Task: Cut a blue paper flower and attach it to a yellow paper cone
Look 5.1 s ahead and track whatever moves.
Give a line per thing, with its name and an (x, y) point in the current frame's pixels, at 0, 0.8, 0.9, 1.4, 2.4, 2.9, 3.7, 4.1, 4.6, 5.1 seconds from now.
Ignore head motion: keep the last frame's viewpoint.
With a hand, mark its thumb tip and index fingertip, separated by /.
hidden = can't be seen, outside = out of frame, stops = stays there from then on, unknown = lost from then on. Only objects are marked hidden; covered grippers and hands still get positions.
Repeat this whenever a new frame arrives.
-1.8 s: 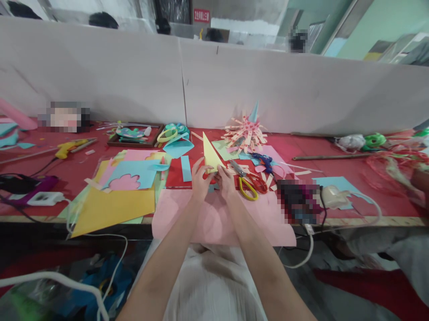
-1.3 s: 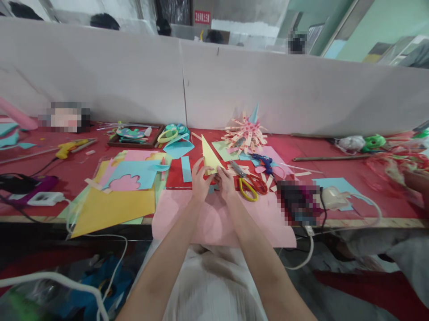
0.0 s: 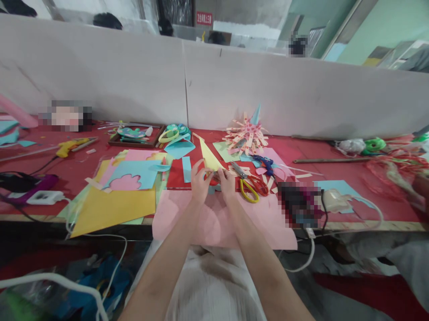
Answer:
left hand: (213, 171)/(212, 172) (217, 173)/(215, 174) (217, 173)/(215, 174) (216, 173)/(215, 173) (215, 171)/(213, 169) (212, 169)/(211, 170) (213, 169)/(206, 159) (214, 170)/(208, 161) (212, 169)/(207, 159) (209, 166)/(209, 162)
right hand: (218, 168)/(216, 171) (222, 168)/(223, 177) (223, 168)/(223, 177) (223, 167)/(223, 176) (221, 167)/(221, 171) (219, 168)/(218, 170) (216, 169)/(218, 169) (216, 170)/(220, 173) (218, 170)/(221, 169) (219, 169)/(221, 169)

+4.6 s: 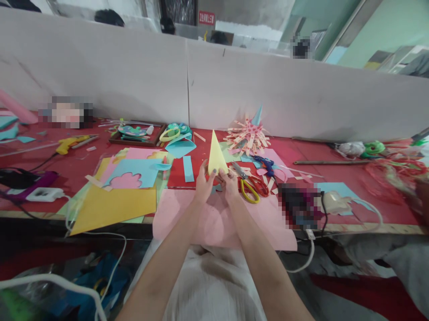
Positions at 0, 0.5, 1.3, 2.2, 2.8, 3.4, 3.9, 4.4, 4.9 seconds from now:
left hand: (214, 168)/(209, 159) (210, 165)/(210, 162) (209, 168)/(206, 163) (216, 173)/(216, 171) (215, 170)/(212, 173) (215, 172)/(205, 158) (220, 175)/(209, 157) (215, 168)/(211, 160) (214, 168)/(211, 162)

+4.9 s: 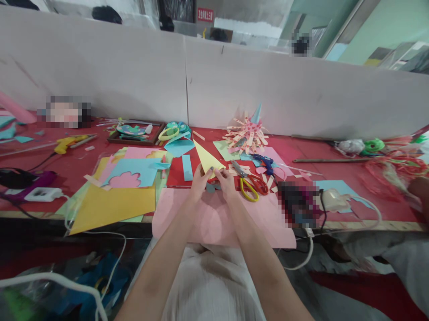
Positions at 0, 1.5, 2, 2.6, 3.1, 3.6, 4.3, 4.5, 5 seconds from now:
left hand: (213, 167)/(210, 161) (215, 166)/(211, 162) (213, 167)/(202, 156) (214, 173)/(215, 170) (215, 172)/(214, 171) (213, 170)/(212, 172) stops

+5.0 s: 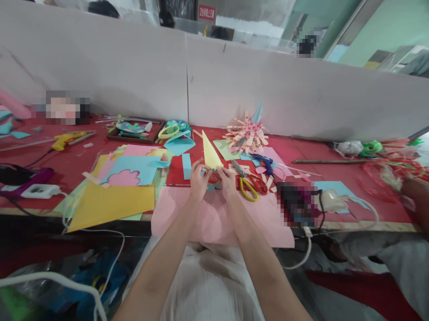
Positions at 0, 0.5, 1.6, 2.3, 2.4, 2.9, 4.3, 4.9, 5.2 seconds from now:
left hand: (211, 168)/(209, 170) (211, 168)/(209, 170) (210, 169)/(209, 169) (212, 169)/(210, 170) (212, 169)/(210, 170) (211, 169)/(209, 170) (207, 164)/(204, 156) stops

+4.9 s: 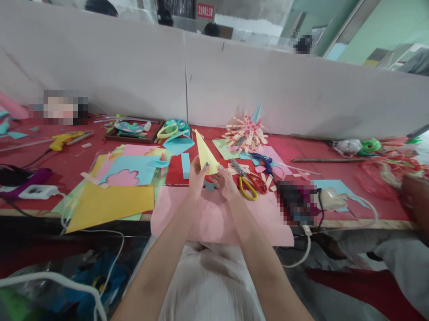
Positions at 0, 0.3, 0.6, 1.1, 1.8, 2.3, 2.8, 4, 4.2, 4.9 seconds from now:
left hand: (207, 163)/(201, 154) (211, 166)/(203, 157) (216, 171)/(216, 168) (215, 170)/(215, 169) (213, 169)/(214, 169) (211, 167)/(211, 169) (211, 167)/(209, 169) (214, 166)/(208, 156) (208, 162)/(206, 155) (210, 163)/(211, 160)

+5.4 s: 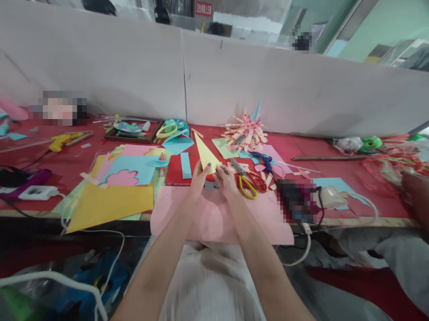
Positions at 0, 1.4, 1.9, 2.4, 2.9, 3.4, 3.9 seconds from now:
left hand: (211, 163)/(210, 159) (213, 169)/(212, 168) (213, 168)/(211, 169) (212, 166)/(209, 169) (211, 167)/(207, 165) (214, 167)/(206, 155) (215, 165)/(208, 155)

